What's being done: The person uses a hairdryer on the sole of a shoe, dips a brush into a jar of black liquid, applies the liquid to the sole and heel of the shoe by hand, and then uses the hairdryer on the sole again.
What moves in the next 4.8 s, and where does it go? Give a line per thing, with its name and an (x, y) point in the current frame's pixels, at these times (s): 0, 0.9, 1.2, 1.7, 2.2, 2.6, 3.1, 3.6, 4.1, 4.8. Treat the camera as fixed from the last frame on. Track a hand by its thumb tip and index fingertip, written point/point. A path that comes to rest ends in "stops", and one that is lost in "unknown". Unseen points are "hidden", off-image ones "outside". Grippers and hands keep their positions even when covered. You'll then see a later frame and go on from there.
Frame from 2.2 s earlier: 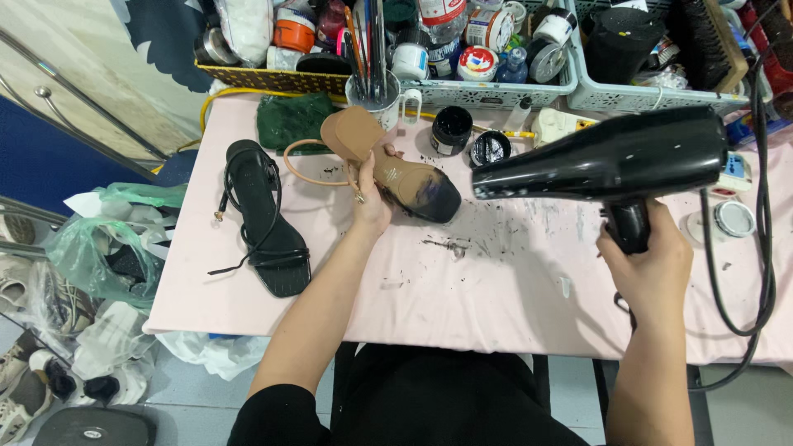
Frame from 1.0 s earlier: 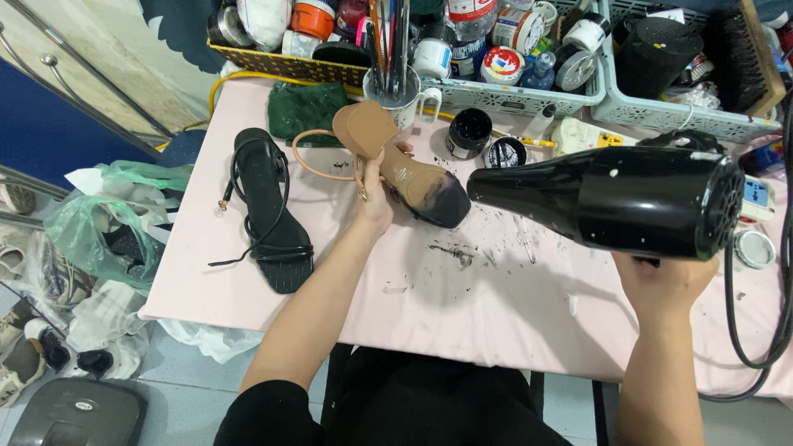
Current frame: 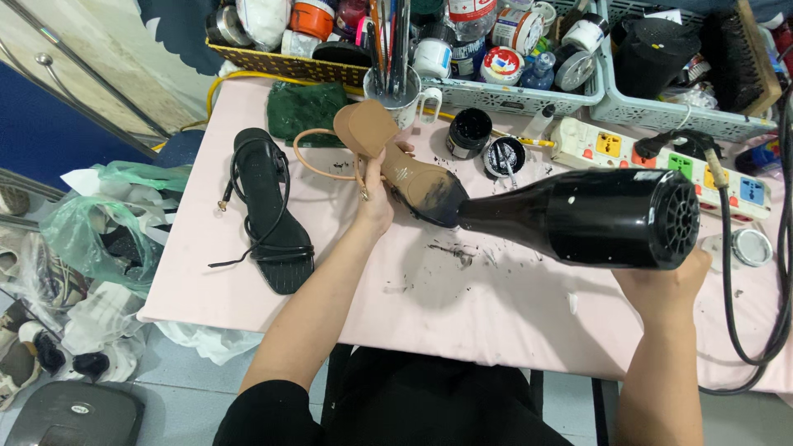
black hairdryer: (595, 218) (593, 188) (593, 201) (582, 216) (590, 210) (592, 209) (588, 211) (586, 207) (595, 211) (621, 221)
right hand: (607, 237)/(631, 223) (606, 214)/(623, 212) (605, 229)/(627, 219) (592, 230)/(607, 216) (592, 230)/(610, 213) (602, 232)/(623, 218) (598, 238)/(616, 223) (591, 235)/(615, 216) (595, 227)/(619, 207) (607, 241)/(641, 223)

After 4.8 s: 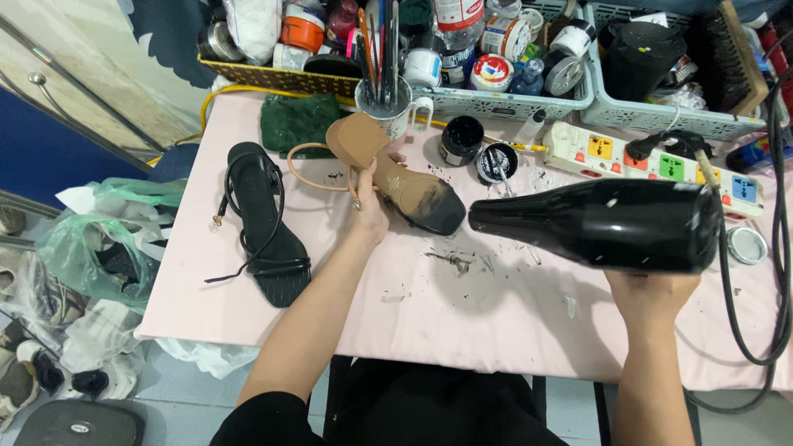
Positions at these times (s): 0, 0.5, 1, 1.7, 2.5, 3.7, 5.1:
black hairdryer: (613, 224) (632, 212) (643, 204) stops
tan block-heel sandal with black toe: (396, 182) (397, 183) (395, 184) (394, 182) (411, 195) (428, 213) (434, 241)
thin silver-handled brush: (504, 178) (504, 178) (515, 209) (565, 122) (547, 143) (558, 164) (593, 156)
left hand: (373, 160)/(386, 150) (373, 160)/(388, 153) (371, 160)/(384, 151) (370, 157)/(383, 146) (369, 177)/(403, 167) (420, 226)/(418, 198) (496, 193)/(507, 125)
right hand: (600, 245)/(632, 227) (619, 255)/(649, 251) (520, 231)/(537, 206) (551, 116)/(540, 122) (597, 104)/(581, 115) (559, 142)/(548, 156) (575, 139)/(565, 156)

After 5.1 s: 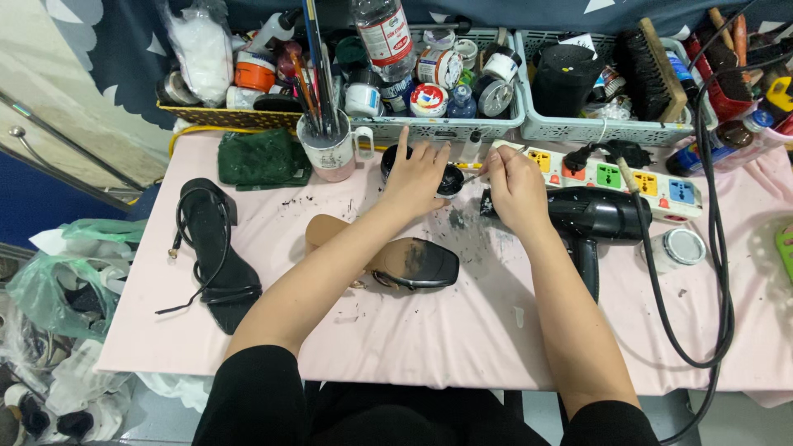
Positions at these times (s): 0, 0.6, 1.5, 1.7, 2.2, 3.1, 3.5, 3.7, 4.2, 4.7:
small white jar of black paint: (449, 181) (449, 181) (449, 181) (451, 179) (441, 178) (336, 193) stops
thin silver-handled brush: (489, 167) (476, 173) (487, 171) (485, 173) (480, 171) (325, 173) (293, 178) stops
long black paintbrush: hidden hidden hidden hidden hidden hidden hidden hidden (327, 70) (343, 82)
left hand: (443, 207)/(444, 144) (400, 114)/(432, 108) (443, 210)/(440, 150) (450, 206)/(445, 141) (439, 203)/(436, 157) (322, 197)/(316, 164) (313, 178)/(317, 168) stops
right hand: (492, 153)/(489, 169) (490, 151)/(485, 168) (493, 153)/(491, 170) (493, 153)/(491, 171) (497, 152)/(488, 170) (318, 155)/(327, 154) (326, 116)/(332, 109) (316, 94)/(333, 89) (312, 71)/(334, 72) (320, 104)/(335, 102)

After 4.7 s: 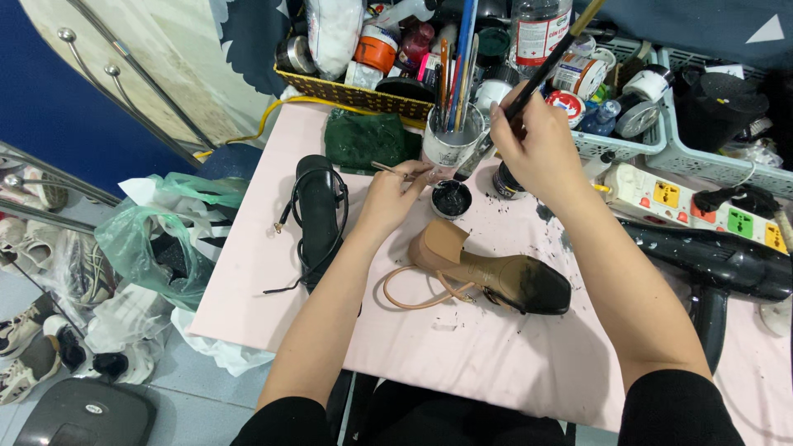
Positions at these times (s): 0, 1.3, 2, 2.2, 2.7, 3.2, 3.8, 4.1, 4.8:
small white jar of black paint: (451, 199) (451, 199) (451, 199) (451, 199) (449, 200) (506, 223) (543, 224) (555, 219) (559, 226)
thin silver-handled brush: (404, 175) (407, 180) (432, 191) (445, 189) (483, 183) (547, 212) (605, 214) (628, 213) (632, 225)
long black paintbrush: (527, 94) (557, 98) hidden hidden hidden hidden hidden hidden hidden
left hand: (427, 176)/(428, 168) (433, 181)/(433, 173) (456, 198)/(454, 185) (464, 204)/(469, 189) (419, 197)/(421, 182) (477, 216)/(487, 202) (524, 246)/(523, 206) (535, 246)/(532, 203) (552, 251)/(552, 187)
right hand: (492, 112)/(508, 113) (522, 104)/(537, 113) (460, 151)/(488, 114) (456, 184)/(461, 173) (497, 167)/(497, 178) (558, 184)/(555, 195) (608, 207)/(613, 208) (618, 209)/(621, 216) (637, 215)/(634, 226)

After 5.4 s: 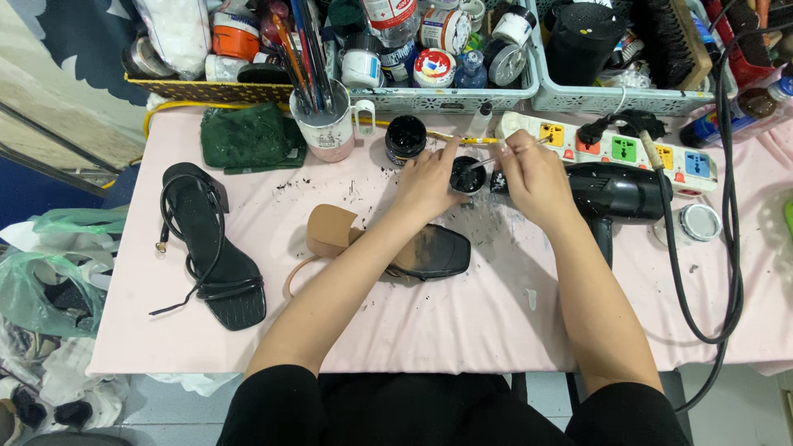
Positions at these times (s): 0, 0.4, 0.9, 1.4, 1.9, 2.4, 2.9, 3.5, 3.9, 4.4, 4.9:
small white jar of black paint: (466, 176) (467, 175) (467, 175) (466, 176) (467, 176) (465, 176) (466, 176) (466, 177) (456, 170) (442, 165) (441, 166)
thin silver-handled brush: (503, 156) (506, 158) (508, 160) (506, 162) (507, 160) (505, 159) (507, 161) (502, 158) (506, 167) (506, 187) (492, 187)
left hand: (465, 204)/(454, 133) (466, 202)/(454, 137) (466, 203)/(451, 143) (466, 203)/(451, 147) (466, 203)/(450, 147) (466, 203)/(450, 147) (465, 204)/(452, 147) (466, 203)/(451, 146) (455, 197)/(449, 146) (443, 191)/(431, 144) (442, 191)/(430, 143)
right hand: (504, 147)/(510, 153) (508, 147)/(511, 153) (505, 148)/(511, 157) (504, 146)/(511, 155) (504, 149)/(510, 156) (507, 148)/(512, 155) (504, 147)/(511, 155) (506, 148)/(514, 154) (508, 163)/(510, 170) (499, 177)/(505, 184) (494, 181)/(496, 186)

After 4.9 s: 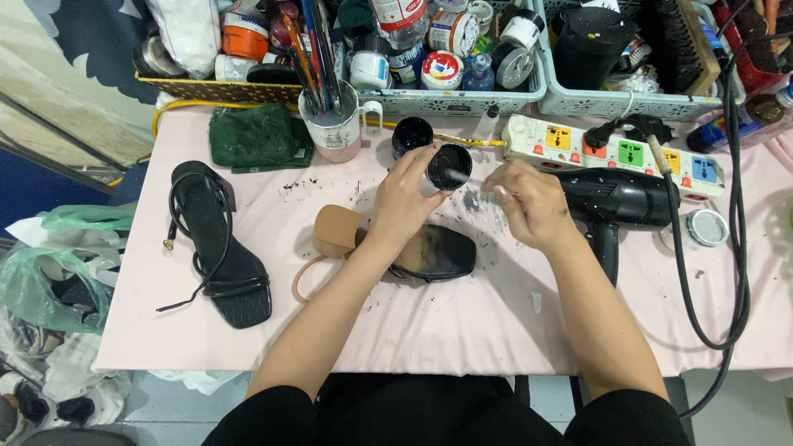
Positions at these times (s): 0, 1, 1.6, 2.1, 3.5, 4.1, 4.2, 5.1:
thin silver-handled brush: (498, 190) (517, 181) (513, 185) (516, 183) (514, 197) (503, 195) (508, 191) (497, 188)
right hand: (501, 184)/(502, 189) (510, 170)/(511, 179) (509, 175)/(511, 183) (517, 177)/(520, 183) (503, 184)/(509, 194) (499, 187)/(507, 194) (500, 186)/(507, 192) (505, 181)/(508, 187)

